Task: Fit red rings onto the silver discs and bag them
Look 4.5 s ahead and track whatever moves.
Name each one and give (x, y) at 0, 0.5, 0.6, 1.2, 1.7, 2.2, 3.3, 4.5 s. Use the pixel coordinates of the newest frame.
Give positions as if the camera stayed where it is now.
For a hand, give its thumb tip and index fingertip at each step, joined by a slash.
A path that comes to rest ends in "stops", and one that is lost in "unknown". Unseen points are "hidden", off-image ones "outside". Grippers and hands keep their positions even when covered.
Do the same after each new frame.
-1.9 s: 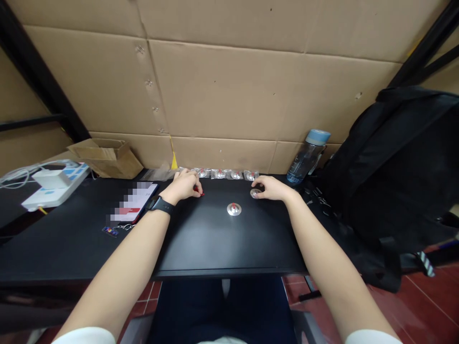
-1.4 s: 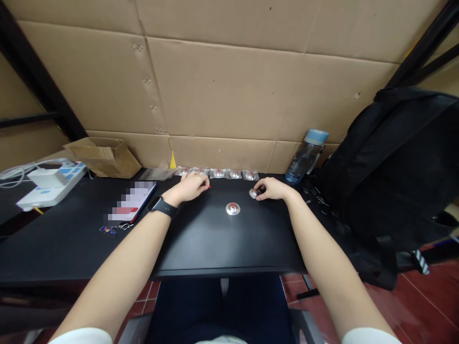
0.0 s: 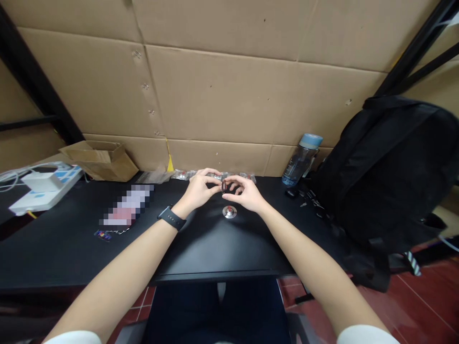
silver disc: (224, 186) (226, 186) (227, 186) (227, 194) (220, 196) (214, 208) stops
small red ring: (221, 186) (224, 187) (226, 187) (228, 191) (223, 195) (213, 204) stops
small clear plastic bag: hidden hidden hidden hidden hidden hidden (157, 175) (225, 192)
left hand: (223, 187)/(224, 187) (224, 188)/(224, 188) (225, 188)/(225, 189) (225, 199)/(229, 193) (223, 199)/(226, 199) (213, 204)/(213, 208) (149, 178)/(144, 171) (209, 203)/(207, 209)
right hand: (224, 198)/(225, 183) (228, 188)/(228, 189) (228, 187)/(228, 190) (229, 189)/(230, 192) (226, 193)/(228, 195) (232, 210)/(231, 210) (230, 211)/(224, 205) (236, 207)/(233, 209)

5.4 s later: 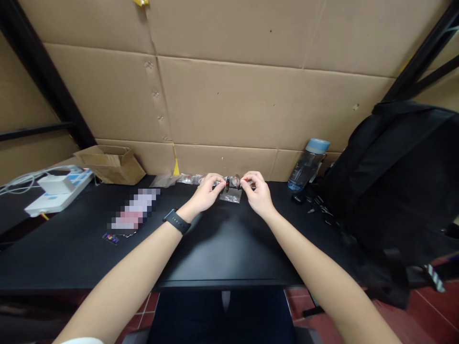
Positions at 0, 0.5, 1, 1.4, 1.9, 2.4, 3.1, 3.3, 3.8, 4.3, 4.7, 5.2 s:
silver disc with red center: (236, 182) (233, 189) (231, 186) (244, 191) (248, 202) (241, 205) (236, 204) (233, 207) (234, 203) (233, 194) (232, 199) (230, 197)
silver disc: (227, 183) (230, 189) (229, 186) (242, 191) (247, 203) (240, 205) (235, 205) (232, 208) (234, 205) (233, 195) (232, 200) (230, 198)
small clear plastic bag: (231, 195) (231, 195) (231, 195) (235, 200) (232, 200) (231, 201) (232, 204) (231, 207) (234, 205) (233, 194) (232, 199) (230, 197)
left hand: (224, 183)/(225, 185) (228, 188)/(228, 190) (224, 186)/(227, 189) (228, 210)/(233, 208) (233, 224)/(240, 215) (233, 228)/(242, 216) (229, 229)/(240, 216) (224, 229)/(238, 219) (220, 207)/(228, 202) (225, 197)/(224, 196) (223, 199)/(227, 196) (227, 204)/(229, 199)
right hand: (244, 181)/(242, 184) (234, 187)/(233, 183) (237, 189)/(235, 179) (242, 195)/(239, 187) (246, 213)/(245, 204) (243, 213)/(242, 207) (239, 203)/(242, 198) (234, 201)/(238, 196) (246, 200)/(242, 196) (241, 197)/(243, 199) (240, 200)/(236, 198) (237, 200)/(234, 198)

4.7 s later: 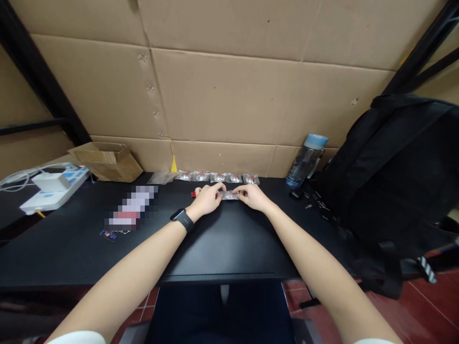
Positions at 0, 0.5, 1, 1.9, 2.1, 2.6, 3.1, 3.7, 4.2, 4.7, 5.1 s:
small clear plastic bag: (229, 195) (228, 194) (229, 192) (184, 175) hidden hidden hidden hidden hidden hidden hidden
silver disc: hidden hidden hidden (253, 197) (254, 197) (251, 196) (250, 198) (236, 188) (226, 186) (224, 189) (223, 190)
small red ring: hidden hidden hidden hidden hidden (199, 193) (200, 194) (212, 186) (223, 187) stops
left hand: (221, 195)/(225, 192) (225, 201)/(227, 195) (223, 195)/(224, 194) (188, 173)/(185, 170) (193, 178)/(194, 176) (197, 195)/(201, 193) (198, 196)/(200, 195) (214, 186)/(211, 187) (223, 189)/(223, 190) stops
right hand: (238, 196)/(234, 194) (235, 196)/(232, 195) (235, 198)/(232, 190) (250, 191)/(248, 187) (253, 204)/(249, 191) (252, 204)/(247, 194) (252, 203)/(249, 194) (236, 197)/(235, 183) (225, 196)/(229, 182) (223, 199)/(227, 188) (223, 198)/(227, 187)

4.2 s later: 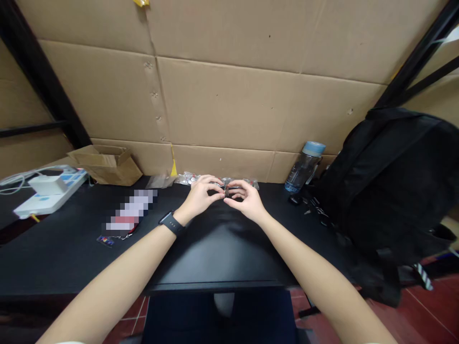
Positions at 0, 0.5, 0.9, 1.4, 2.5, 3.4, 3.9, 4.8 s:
silver disc: (227, 191) (225, 194) (224, 196) (226, 196) (226, 208) (234, 214) stops
small red ring: (223, 192) (222, 193) (222, 195) (225, 197) (228, 205) (235, 212) stops
left hand: (224, 194)/(224, 195) (221, 194)/(222, 195) (222, 195)/(223, 195) (224, 196)/(224, 197) (227, 212)/(229, 204) (195, 201)/(196, 201) (197, 201)/(197, 201) (197, 196)/(201, 199)
right hand: (226, 201)/(229, 187) (224, 204)/(227, 193) (223, 203)/(227, 192) (227, 201)/(227, 197) (230, 203)/(230, 205) (250, 209)/(245, 197) (252, 208)/(244, 195) (249, 208)/(242, 193)

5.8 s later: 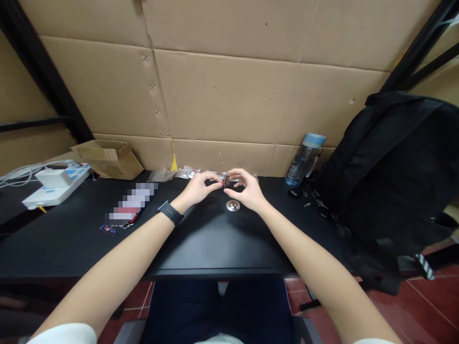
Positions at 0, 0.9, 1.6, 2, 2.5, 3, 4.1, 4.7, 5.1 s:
silver disc: (232, 204) (232, 204) (232, 204) (232, 204) (232, 204) (231, 204) (230, 178) (227, 184) (228, 187)
small red ring: (233, 204) (233, 204) (233, 204) (233, 204) (233, 203) (232, 202) (232, 178) (230, 183) hidden
silver disc: (226, 181) (224, 183) (226, 185) (226, 195) (223, 202) (219, 203) (223, 178) (224, 184) (226, 187)
small red ring: (222, 183) (222, 183) (225, 186) (227, 194) (225, 198) (219, 199) (220, 178) (221, 183) (223, 185)
left hand: (223, 184)/(222, 185) (222, 185)/(223, 186) (224, 182)/(224, 182) (227, 196)/(227, 194) (224, 198)/(224, 198) (218, 199)/(221, 199) (219, 179)/(220, 181) (222, 181)/(221, 183) (223, 186)/(222, 186)
right hand: (227, 191)/(228, 175) (223, 193)/(227, 180) (227, 189)/(228, 192) (228, 194)/(227, 196) (227, 195)/(227, 197) (236, 202)/(233, 204) (235, 178)/(234, 182) (227, 183)/(231, 185) (228, 187)/(225, 179)

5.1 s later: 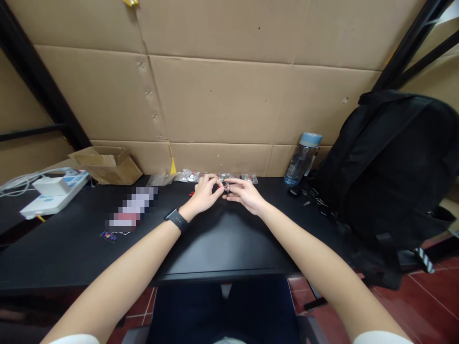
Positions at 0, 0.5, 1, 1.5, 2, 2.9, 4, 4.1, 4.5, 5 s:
silver disc: (227, 188) (232, 184) (241, 178) (245, 177) (248, 198) (234, 199) (228, 196) (226, 195) (225, 194) (222, 195)
silver disc: (226, 188) (231, 184) (239, 178) (244, 177) (247, 199) (234, 200) (227, 196) (226, 195) (224, 195) (222, 196)
small red ring: (223, 187) (227, 184) (237, 177) hidden hidden hidden hidden hidden hidden hidden
small clear plastic bag: hidden hidden (166, 161) (232, 196) (231, 197) (231, 200) (227, 195) (226, 195) (224, 193) (222, 195)
left hand: (223, 188)/(222, 188) (179, 172)/(174, 167) (173, 162)/(168, 149) (226, 210)/(241, 194) (230, 216)/(239, 211) (224, 220)/(236, 213) (220, 196)/(220, 198) (219, 193)/(217, 196) (216, 193)/(213, 200) (217, 195)/(219, 191)
right hand: (228, 188)/(225, 181) (232, 180)/(230, 177) (240, 173)/(240, 169) (246, 175)/(244, 170) (247, 210)/(245, 203) (237, 204)/(240, 197) (233, 199)/(234, 198) (233, 196)/(233, 196) (233, 193)/(235, 196) (230, 200)/(221, 194)

